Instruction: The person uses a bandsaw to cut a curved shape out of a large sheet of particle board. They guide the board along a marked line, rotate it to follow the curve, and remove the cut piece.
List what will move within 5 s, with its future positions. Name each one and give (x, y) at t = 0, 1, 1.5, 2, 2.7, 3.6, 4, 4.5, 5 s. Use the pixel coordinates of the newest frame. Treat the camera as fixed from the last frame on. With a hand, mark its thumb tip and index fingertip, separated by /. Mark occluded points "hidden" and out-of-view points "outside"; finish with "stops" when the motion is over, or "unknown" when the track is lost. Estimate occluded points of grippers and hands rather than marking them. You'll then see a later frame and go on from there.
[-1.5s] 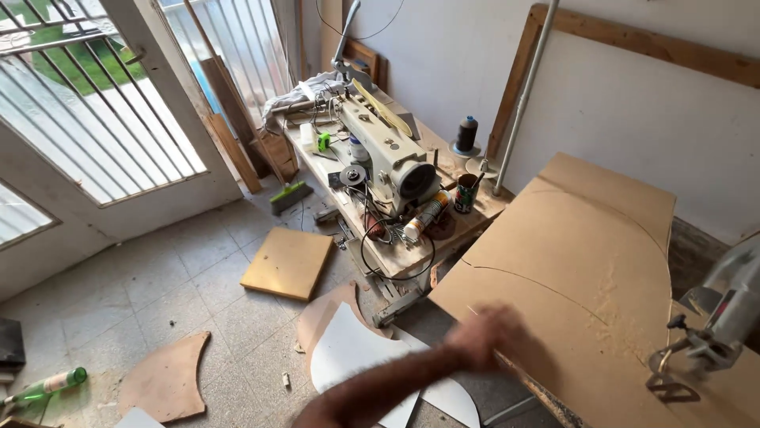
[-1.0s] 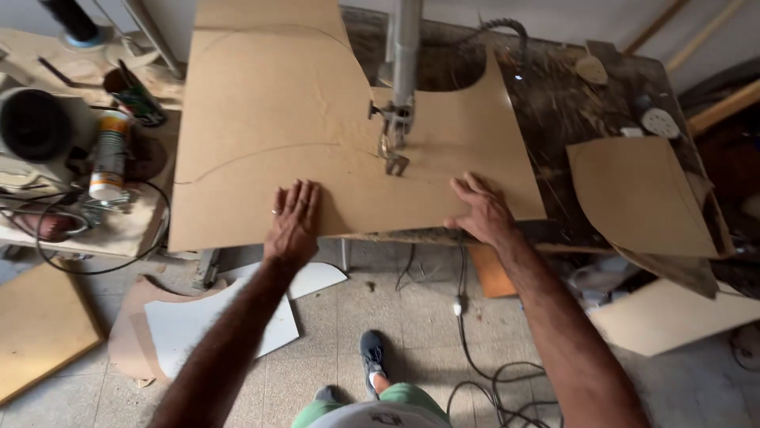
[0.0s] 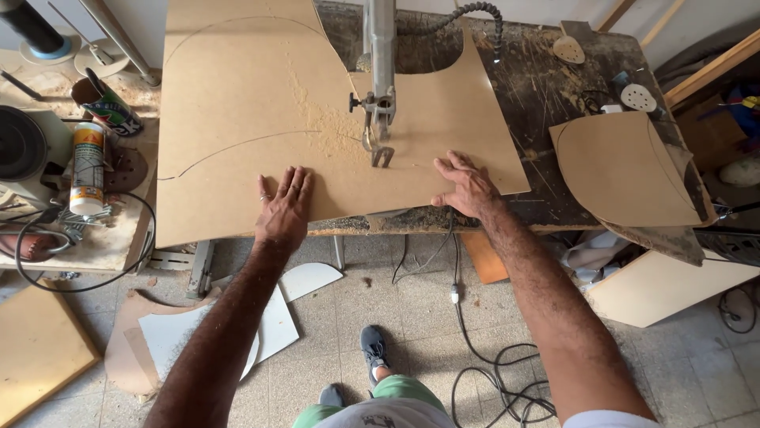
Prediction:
large tan board with curved marked lines: (255, 117) (258, 109) (257, 108) (258, 103) (256, 97) (259, 85) (259, 80) (255, 77) (249, 78)
tan and white board offcut with curved notch: (446, 131) (445, 117) (443, 116) (442, 110) (439, 102) (437, 86) (434, 81) (431, 75) (435, 69)
left hand: (295, 215)/(311, 176) (202, 179)/(174, 210) (200, 167)/(173, 198) (200, 161)/(174, 199) (200, 152)/(174, 188) (198, 141)/(171, 175) (198, 135)/(173, 173) (197, 129)/(171, 165) (191, 127)/(161, 165)
right hand: (429, 202)/(434, 159) (428, 195)/(435, 154) (428, 195)/(437, 149) (426, 190)/(436, 145) (424, 183)/(433, 140) (418, 169)/(429, 127) (417, 163)/(427, 122) (414, 157)/(425, 117) (415, 148)/(426, 109)

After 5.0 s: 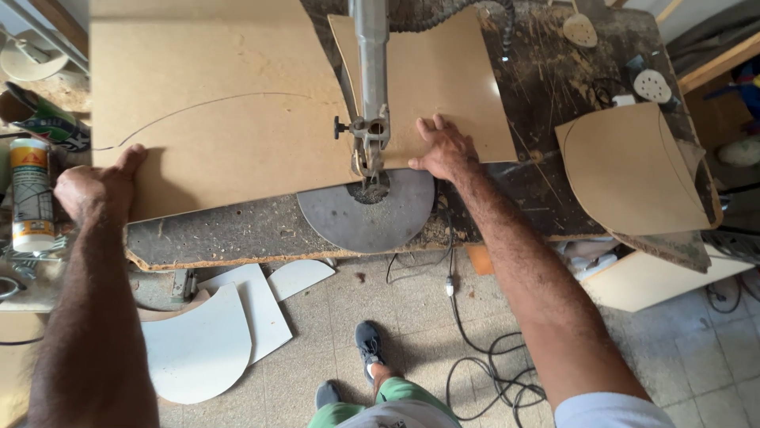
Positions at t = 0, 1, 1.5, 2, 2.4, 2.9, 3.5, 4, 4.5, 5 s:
large tan board with curved marked lines: (211, 83) (191, 145) (208, 194) (255, 273) (233, 352) (312, 386) (466, 388) (499, 358) (487, 318) (480, 296)
tan and white board offcut with curved notch: (435, 93) (506, 150) (494, 315) outside stops
left hand: (145, 148)/(113, 194) (126, 245)/(108, 300) (128, 309)/(109, 359) (188, 427)/outside outside outside outside (343, 417)/(323, 415) (341, 364)/(298, 316) (336, 350)/(296, 307)
right hand: (408, 166)/(421, 119) (537, 239)/(542, 241) unknown

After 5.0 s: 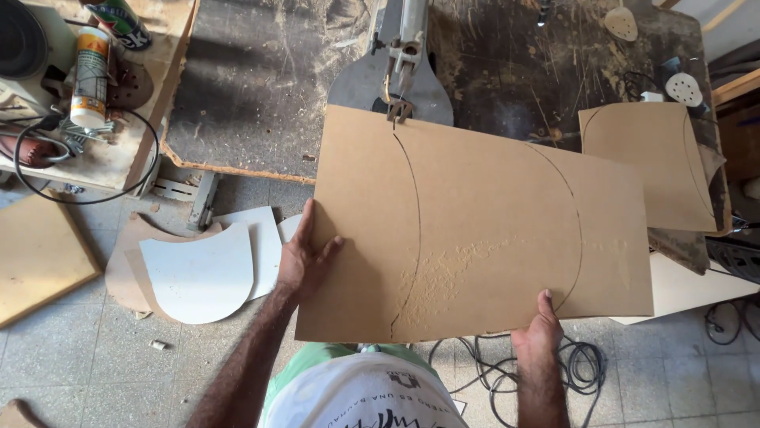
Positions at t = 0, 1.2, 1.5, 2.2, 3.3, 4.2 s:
large tan board with curved marked lines: (477, 228) (480, 223) (481, 222) (483, 220) (488, 213) (488, 208)
left hand: (339, 239)/(309, 200) (342, 231)/(310, 195) (343, 230)/(312, 193) (347, 228)/(313, 193) (355, 228)/(319, 195) (357, 224)/(320, 191)
right hand: (543, 290)/(539, 290) (545, 282)/(540, 284) (545, 281)/(543, 284) (550, 279)/(547, 282) (555, 265)/(553, 270) (555, 255)/(554, 260)

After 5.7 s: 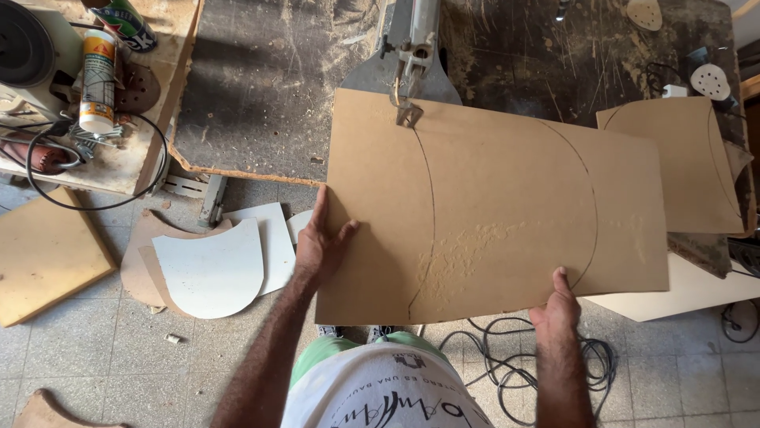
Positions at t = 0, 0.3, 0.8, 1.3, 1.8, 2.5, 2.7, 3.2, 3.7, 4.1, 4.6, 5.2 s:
large tan board with curved marked lines: (493, 212) (479, 214) (456, 232) (445, 241) (440, 243) (433, 241) (430, 243) (428, 240) (431, 234) (439, 230) (444, 223) (447, 217)
left hand: (357, 218)/(322, 184) (341, 210)/(314, 175) (318, 192)/(301, 155) (306, 174)/(295, 139) (303, 165)/(293, 130) (299, 153)/(292, 120) (298, 151)/(292, 118) (297, 146)/(291, 113) (300, 149)/(291, 116) (304, 152)/(292, 120) stops
right hand: (562, 274)/(559, 277) (546, 286)/(537, 287) (504, 316)/(504, 309) (476, 331)/(460, 328) (456, 337)/(436, 338) (439, 339)/(414, 342) (435, 338)/(410, 340) (430, 335)/(412, 334) (438, 330)/(425, 330) (452, 325)/(440, 327) (465, 317)/(456, 319) (469, 312)/(463, 314)

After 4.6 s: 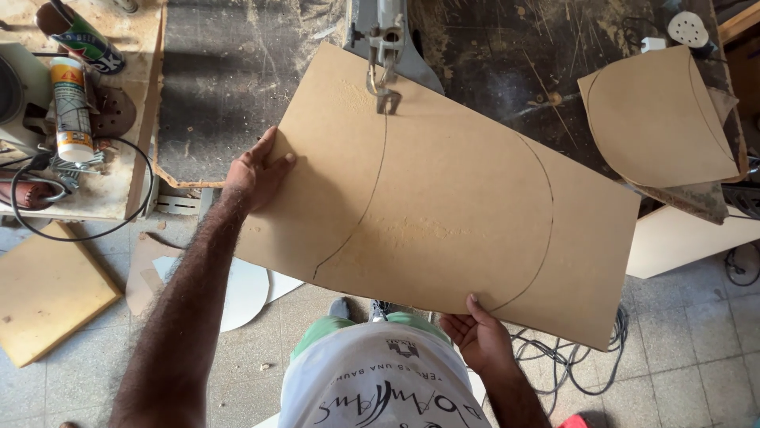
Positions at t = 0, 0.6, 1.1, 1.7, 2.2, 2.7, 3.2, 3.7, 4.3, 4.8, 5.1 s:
large tan board with curved marked lines: (437, 204) (439, 198) (441, 190) (443, 184) (443, 181) (443, 177) (442, 168) (449, 167) (451, 159) (452, 155) (450, 153)
left hand: (292, 157)/(273, 128) (292, 156)/(274, 126) (295, 155)/(275, 126) (297, 153)/(275, 126) (298, 151)/(275, 124) (299, 147)/(274, 122) (299, 145)/(276, 120) stops
right hand: (470, 295)/(461, 298) (474, 290)/(467, 293) (478, 283)/(473, 285) (483, 274)/(480, 276) (484, 270)/(482, 272) (485, 264)/(484, 267) (488, 257)/(487, 258) (488, 248)/(486, 250) (490, 238)/(487, 241) (494, 228)/(492, 231) (495, 223)/(493, 226)

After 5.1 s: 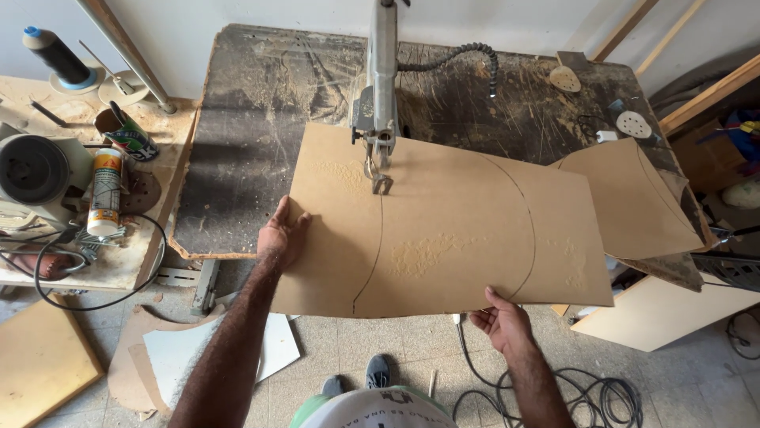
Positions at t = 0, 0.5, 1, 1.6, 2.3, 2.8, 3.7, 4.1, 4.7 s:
large tan board with curved marked lines: (439, 226) (445, 218) (443, 215) (439, 206) (439, 202) (439, 193) (434, 184) stops
left hand: (308, 215)/(287, 198) (304, 211)/(286, 201) (303, 206)/(287, 195) (304, 198)/(288, 188) (305, 199)/(287, 192) (304, 194)/(288, 187) (306, 192)/(287, 185) (346, 296)/(327, 223) (345, 293)/(329, 220)
right hand: (485, 290)/(483, 293) (488, 280)/(488, 294) (453, 291)/(430, 258) (454, 293)/(429, 250) (459, 281)/(433, 239) (458, 274)/(432, 233) (463, 257)/(433, 220) (465, 256)/(435, 219) (454, 256)/(435, 218)

